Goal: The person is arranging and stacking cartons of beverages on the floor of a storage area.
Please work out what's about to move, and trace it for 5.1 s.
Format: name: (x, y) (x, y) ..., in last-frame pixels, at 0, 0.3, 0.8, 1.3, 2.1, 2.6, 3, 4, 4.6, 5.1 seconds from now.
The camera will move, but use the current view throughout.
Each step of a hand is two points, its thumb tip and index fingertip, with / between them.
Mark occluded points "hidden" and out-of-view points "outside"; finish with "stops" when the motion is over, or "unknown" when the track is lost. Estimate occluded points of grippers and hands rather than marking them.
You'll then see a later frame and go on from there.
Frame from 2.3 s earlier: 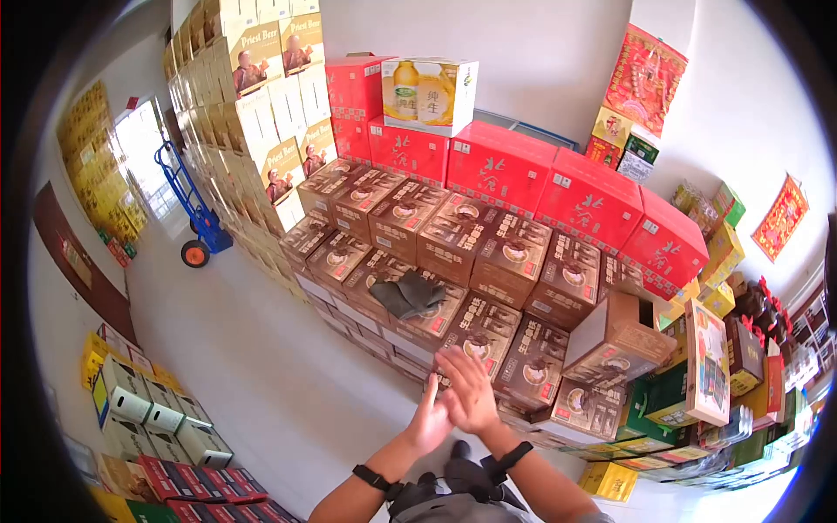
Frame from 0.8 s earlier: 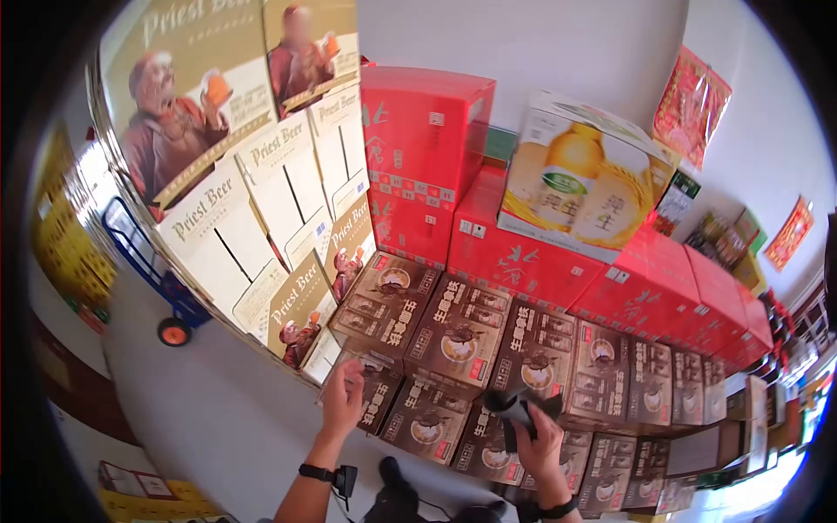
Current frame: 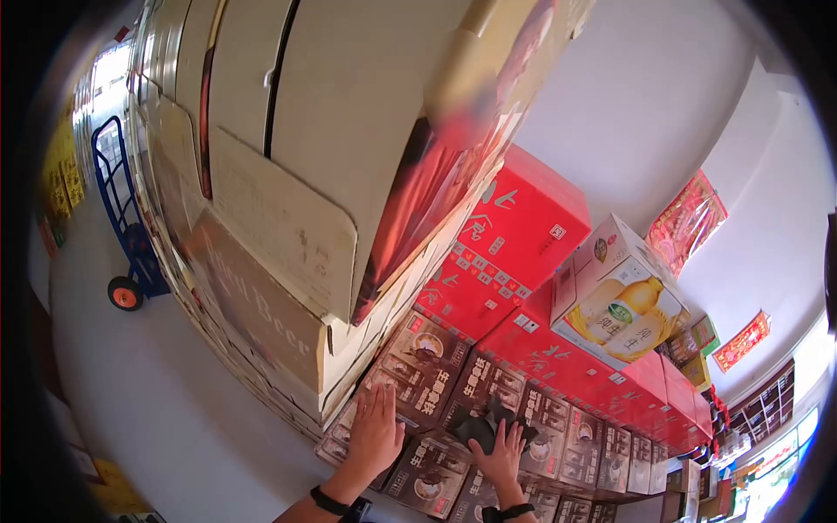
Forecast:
dark gray cleaning cloth: (489, 426) (466, 383) (408, 355) (540, 427) (455, 353) (609, 445) (528, 422) (622, 456) (599, 458) (626, 439)
left hand: (401, 422)/(391, 387) (387, 444)/(385, 428) (366, 441)/(368, 434) (392, 426)/(389, 391) (390, 419)/(387, 393) (390, 416)/(389, 395) (384, 414)/(384, 393) (374, 409)/(378, 386) (385, 417)/(386, 396) (381, 408)/(380, 396)
right hand: (473, 442)/(504, 418) (457, 394)/(463, 376) (392, 373)/(394, 355) (523, 439)/(530, 426) (444, 367)/(448, 349) (594, 452)/(600, 441) (520, 437)/(524, 421) (610, 456)/(618, 450) (601, 474)/(591, 472) (612, 444)/(620, 437)

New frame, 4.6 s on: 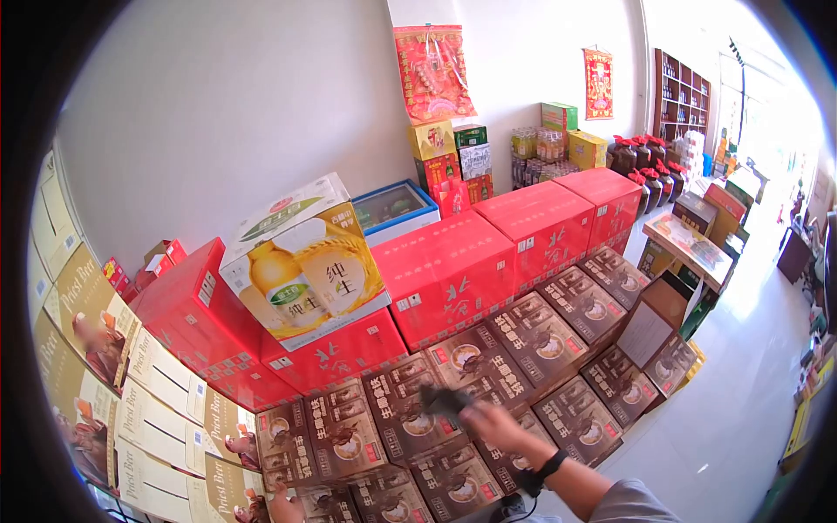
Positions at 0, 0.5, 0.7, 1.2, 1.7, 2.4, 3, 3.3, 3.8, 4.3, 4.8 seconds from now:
dark gray cleaning cloth: (445, 403) (514, 318) (434, 372) (343, 427) (274, 487) (272, 426) (287, 502) (258, 434) (273, 485) (305, 508) outside
left hand: (293, 499)/(283, 486) (288, 496)/(284, 488) (289, 496)/(281, 485) outside outside outside outside outside outside outside outside
right hand: (468, 412)/(465, 412) (509, 333)/(513, 316) (430, 394)/(425, 374) (362, 439)/(349, 422) (289, 501)/(276, 491) (284, 441)/(273, 427) (307, 503)/(298, 496) (267, 435)/(252, 423) (284, 502)/(270, 488) (323, 516)/(299, 500) outside

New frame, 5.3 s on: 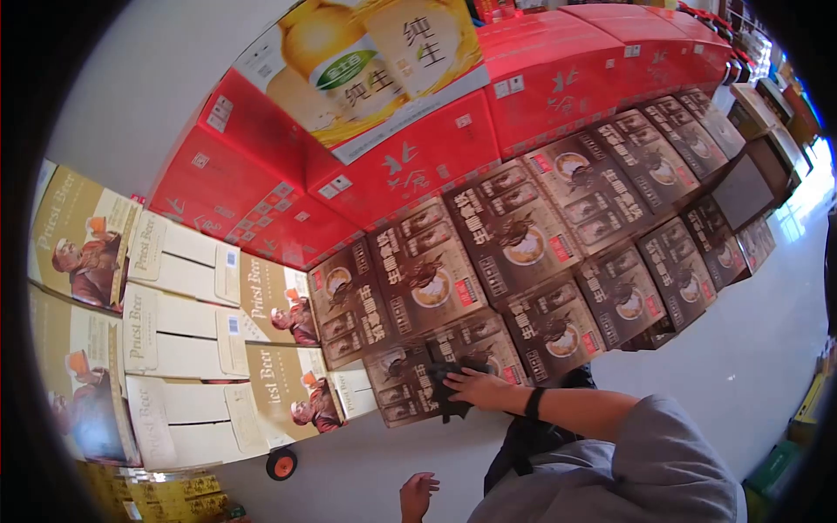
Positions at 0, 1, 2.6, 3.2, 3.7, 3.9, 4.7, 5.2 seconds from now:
dark gray cleaning cloth: (449, 388) (510, 343) (670, 241) (762, 271) (703, 223) (745, 286) (757, 274) (767, 235)
left hand: (427, 477)/(433, 476) (441, 400)/(432, 380) (520, 370)/(498, 357) (533, 362)/(509, 357) (525, 366)/(503, 360) (535, 362)/(512, 360) (642, 346)/(627, 331) (727, 300)/(719, 287)
right hand: (474, 401)/(452, 398) (529, 365)/(508, 346) (676, 271)/(667, 244) (755, 284)/(764, 266) (705, 249)/(705, 223) (741, 306)/(744, 292) (763, 295)/(760, 273) (774, 252)/(769, 238)

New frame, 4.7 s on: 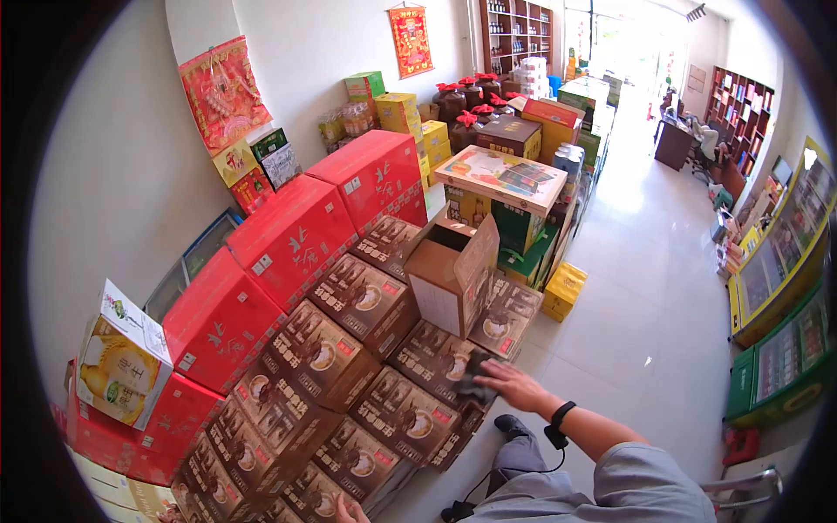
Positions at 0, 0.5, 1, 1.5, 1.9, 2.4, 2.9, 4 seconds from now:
dark gray cleaning cloth: (477, 378) (512, 305) (501, 255) (519, 276) (553, 288) (518, 283) (561, 266) (424, 418)
left hand: (354, 501)/(343, 492) (442, 427)/(429, 419) (462, 417)/(438, 413) (458, 423)/(443, 418) (461, 417)/(441, 414) (457, 422)/(439, 421) (459, 415)/(442, 415) outside
right hand: (504, 387)/(477, 377) (532, 312)/(516, 306) (518, 267)/(510, 249) (531, 287)/(534, 292) (559, 294)/(562, 299) (528, 293)/(528, 299) (573, 281)/(566, 265) (446, 437)/(428, 419)

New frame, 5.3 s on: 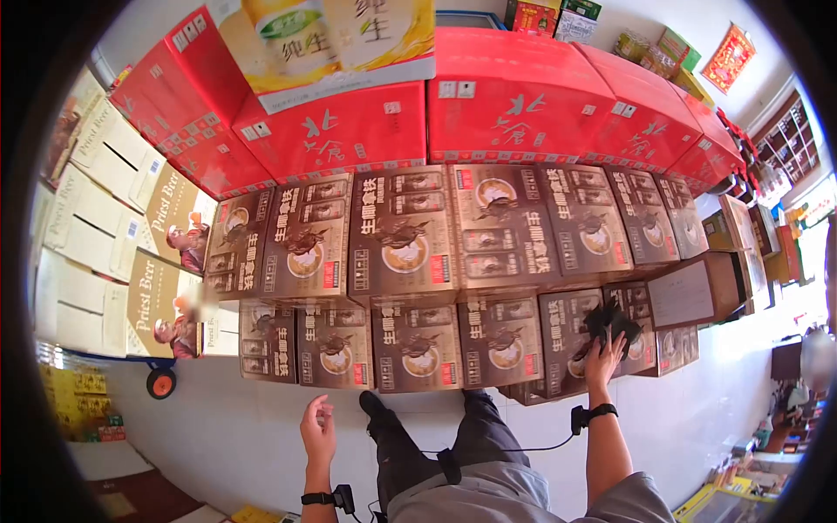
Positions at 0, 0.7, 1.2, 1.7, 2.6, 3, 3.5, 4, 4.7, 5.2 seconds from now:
dark gray cleaning cloth: (609, 327) (308, 408) (460, 332) (259, 349) (230, 411) (243, 348) (199, 295) (331, 231) (270, 192) (242, 203)
left hand: (327, 413)/(327, 398) (260, 398)/(267, 392) (237, 408)/(241, 402) (227, 420)/(230, 415) (208, 430)/(209, 425) (212, 457)/(211, 450) (202, 443)/(202, 436) (202, 439)/(203, 432) (203, 436)/(204, 428) unknown
right hand: (597, 340)/(609, 324) (314, 407)/(321, 408) (448, 350)/(464, 335) (262, 355)/(278, 363) (234, 406)/(246, 405) (256, 364)/(238, 352) (205, 312)/(217, 312) (329, 262)/(332, 234) (266, 219)/(272, 191) unknown

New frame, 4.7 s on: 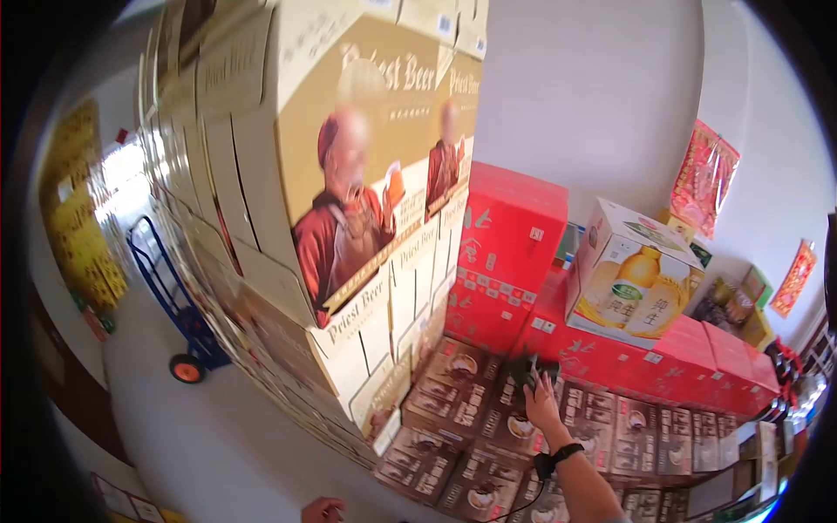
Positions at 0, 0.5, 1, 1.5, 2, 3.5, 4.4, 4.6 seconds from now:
dark gray cleaning cloth: (532, 371) (494, 361) (458, 351) (554, 416) (581, 431) (574, 399) (544, 405) (645, 438)

